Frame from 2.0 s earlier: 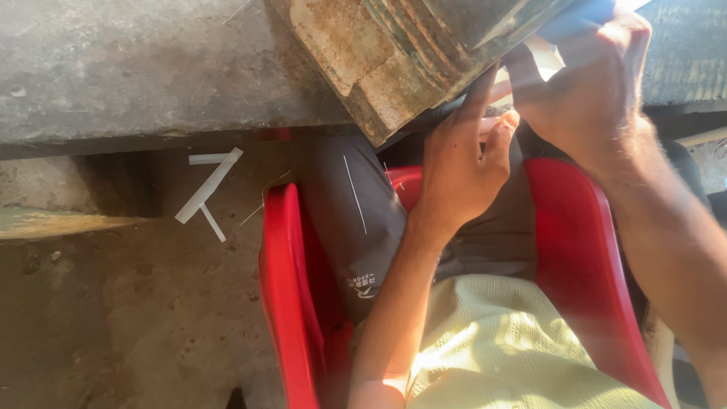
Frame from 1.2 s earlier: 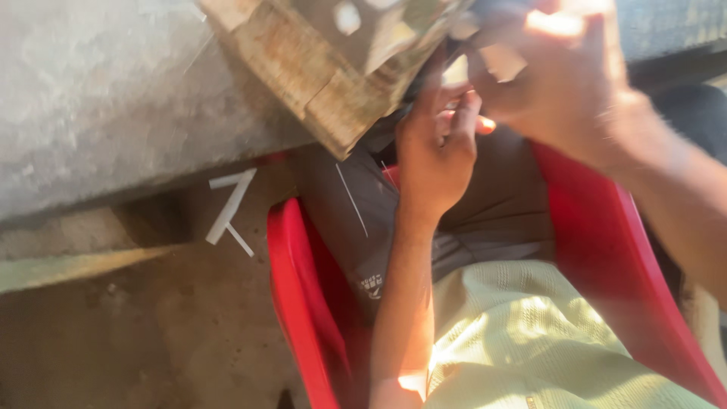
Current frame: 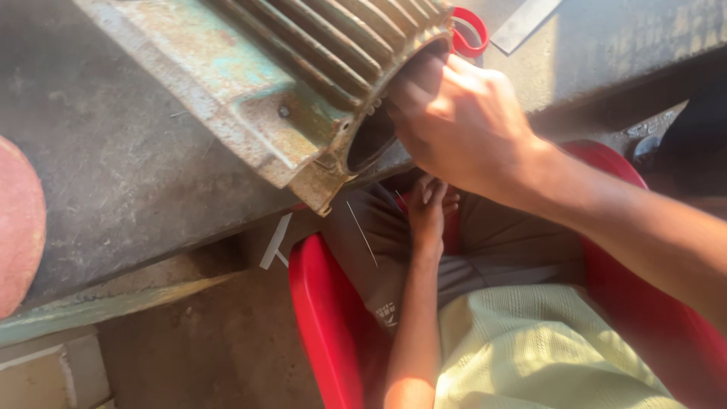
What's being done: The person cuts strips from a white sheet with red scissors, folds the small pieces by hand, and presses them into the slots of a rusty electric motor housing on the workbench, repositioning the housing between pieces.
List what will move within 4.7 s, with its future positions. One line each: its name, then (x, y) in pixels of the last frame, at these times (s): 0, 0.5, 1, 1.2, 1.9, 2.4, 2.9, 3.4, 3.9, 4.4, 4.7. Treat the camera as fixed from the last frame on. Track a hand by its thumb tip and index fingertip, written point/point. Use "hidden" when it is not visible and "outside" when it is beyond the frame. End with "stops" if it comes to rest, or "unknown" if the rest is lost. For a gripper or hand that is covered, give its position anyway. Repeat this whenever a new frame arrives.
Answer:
rusty finned motor housing: (301, 62) (301, 62) (301, 62) (301, 62) (301, 62) (301, 62) (292, 16) (322, 74) (324, 109) (309, 131) (307, 126)
small folded white paper piece: hidden (408, 98) (404, 96) (405, 95) (410, 98) (391, 95) hidden hidden hidden hidden hidden
left hand: (442, 179)/(441, 170) (453, 180)/(452, 171) (455, 182)/(454, 172) (459, 184)/(457, 172) (463, 181)/(459, 170) (456, 174)/(455, 168) (455, 172)/(453, 163) (464, 177)/(457, 170) (470, 174)/(461, 167) stops
right hand: (401, 119)/(398, 94) (430, 128)/(437, 119) (417, 115)/(422, 106) (443, 102)/(435, 102) (428, 108)/(439, 93) (409, 109)/(441, 51) (397, 95)/(435, 40) (401, 91)/outside (413, 88)/outside (417, 76)/(434, 38) (417, 77)/(415, 71)

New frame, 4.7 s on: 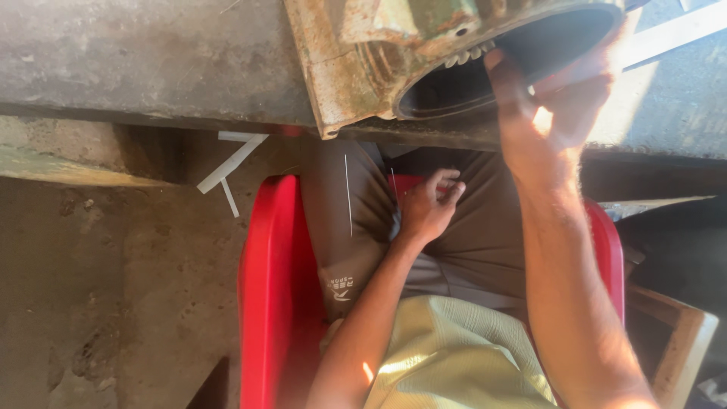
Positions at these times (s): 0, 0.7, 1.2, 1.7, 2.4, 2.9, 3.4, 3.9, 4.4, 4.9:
rusty finned motor housing: (443, 34) outside outside outside outside outside outside outside outside outside
left hand: (462, 185)/(455, 174) (443, 170)/(394, 120) (264, 8)/outside outside outside outside (338, 56)/(325, 26) (509, 163)/(510, 139) (349, 122)/(263, 57) (380, 138)/(336, 85)
right hand: (502, 61)/(507, 53) (432, 163)/(478, 110) (456, 133)/(535, 49) (398, 192)/(448, 112) (388, 182)/(437, 99) (402, 183)/(449, 103) (556, 145)/(589, 95) outside (608, 23)/outside (368, 13)/outside

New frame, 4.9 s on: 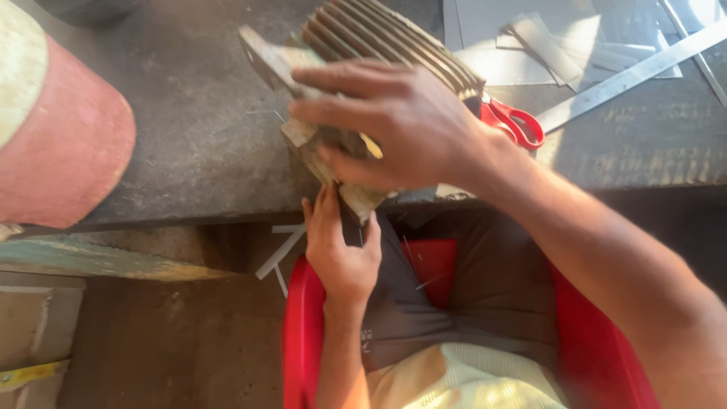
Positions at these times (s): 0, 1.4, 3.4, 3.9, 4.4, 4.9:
rusty finned motor housing: (369, 85) (449, 53) (385, 84) (422, 85) (452, 85) (413, 91)
left hand: (370, 209)/(332, 180) (365, 71)/(369, 42) unknown
right hand: (324, 147)/(287, 101) outside (452, 58)/outside unknown

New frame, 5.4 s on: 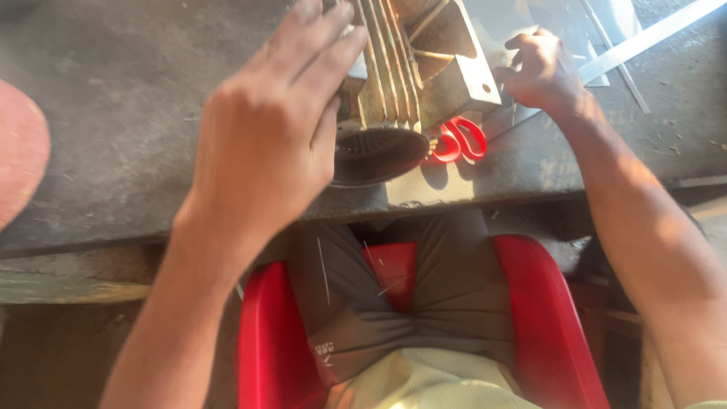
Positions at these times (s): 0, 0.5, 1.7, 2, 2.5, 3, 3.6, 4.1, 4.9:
rusty finned motor housing: (386, 80) (348, 151) stops
red-handled scissors: (454, 136) (454, 136) (454, 136) (454, 136) (457, 146) (451, 141) (491, 198) (490, 282) (492, 266)
flat white paper strip: hidden (534, 79) (414, 270) (409, 271) (402, 271) (399, 274) (445, 307) (457, 329) (454, 251)
left hand: (329, 91)/(355, 28) (332, 241)/(316, 208) (398, 271)/(398, 248) (412, 290)/(386, 250) (405, 294)/(340, 238) (403, 292)/(364, 250) (421, 315)/(433, 299) (441, 332)/(448, 318) (448, 293)/(434, 272)
right hand: (487, 64)/(500, 39) (528, 59)/(528, 55) (443, 306)/(445, 313) (441, 301)/(444, 304) (489, 153)/(506, 152) (461, 142)/(474, 138) (527, 226)/(509, 185) (482, 312)/(474, 267) (464, 307)/(473, 264)

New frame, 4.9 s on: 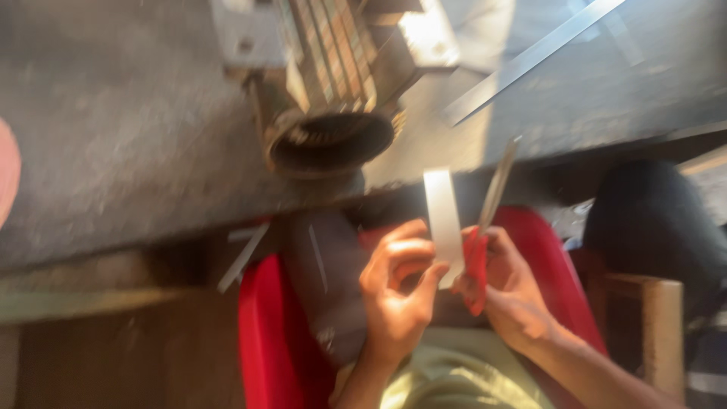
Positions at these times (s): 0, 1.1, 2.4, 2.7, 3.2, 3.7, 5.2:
red-handled scissors: (478, 239) (445, 304) (440, 318) (438, 322) (439, 319) (437, 320) (432, 317)
flat white paper strip: (444, 227) (382, 220) (366, 221) (359, 222) (356, 228) (356, 229) (361, 244)
left hand: (441, 269)/(425, 250) (416, 283)/(378, 225) (413, 289)/(369, 235) (409, 297)/(362, 235) (405, 299)/(361, 239) (403, 296)/(360, 240) (402, 304)/(359, 248)
right hand: (459, 282)/(466, 238) (472, 354)/(443, 298) (471, 368)/(440, 302) (470, 366)/(437, 305) (463, 365)/(438, 307) (457, 366)/(437, 306) (452, 362)/(426, 303)

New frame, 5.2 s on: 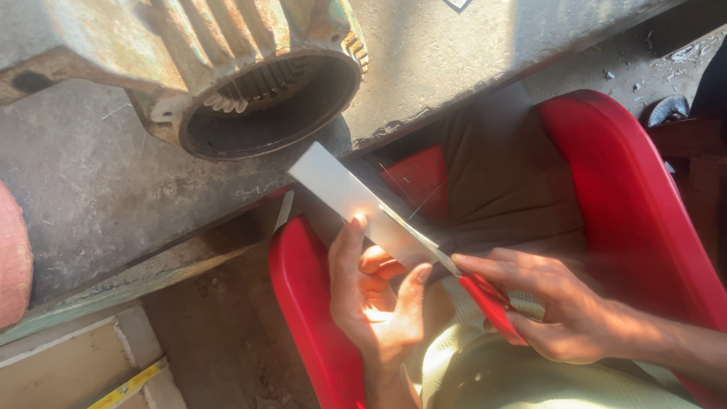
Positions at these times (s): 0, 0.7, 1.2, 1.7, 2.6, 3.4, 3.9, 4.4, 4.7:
red-handled scissors: (463, 278) (461, 274) (457, 278) (453, 279) (455, 278) (454, 275) (455, 274) (461, 261) (471, 251)
flat white paper strip: (361, 210) (366, 208) (362, 219) (365, 225) (377, 232) (384, 230) (385, 231) (377, 228) (369, 230)
left hand: (426, 267)/(356, 219) (429, 263)/(362, 216) (407, 249)/(338, 201) (408, 255)/(339, 207) (419, 263)/(354, 213) (424, 260)/(362, 212) (427, 259)/(365, 211) (415, 256)/(351, 208) (406, 256)/(335, 208)
right hand: (498, 314)/(456, 258) (497, 308)/(455, 255) (496, 313)/(449, 257) (499, 313)/(449, 261) (496, 313)/(450, 258) (494, 311)/(448, 254) (491, 308)/(449, 253) (499, 312)/(463, 252) (520, 299)/(475, 246)

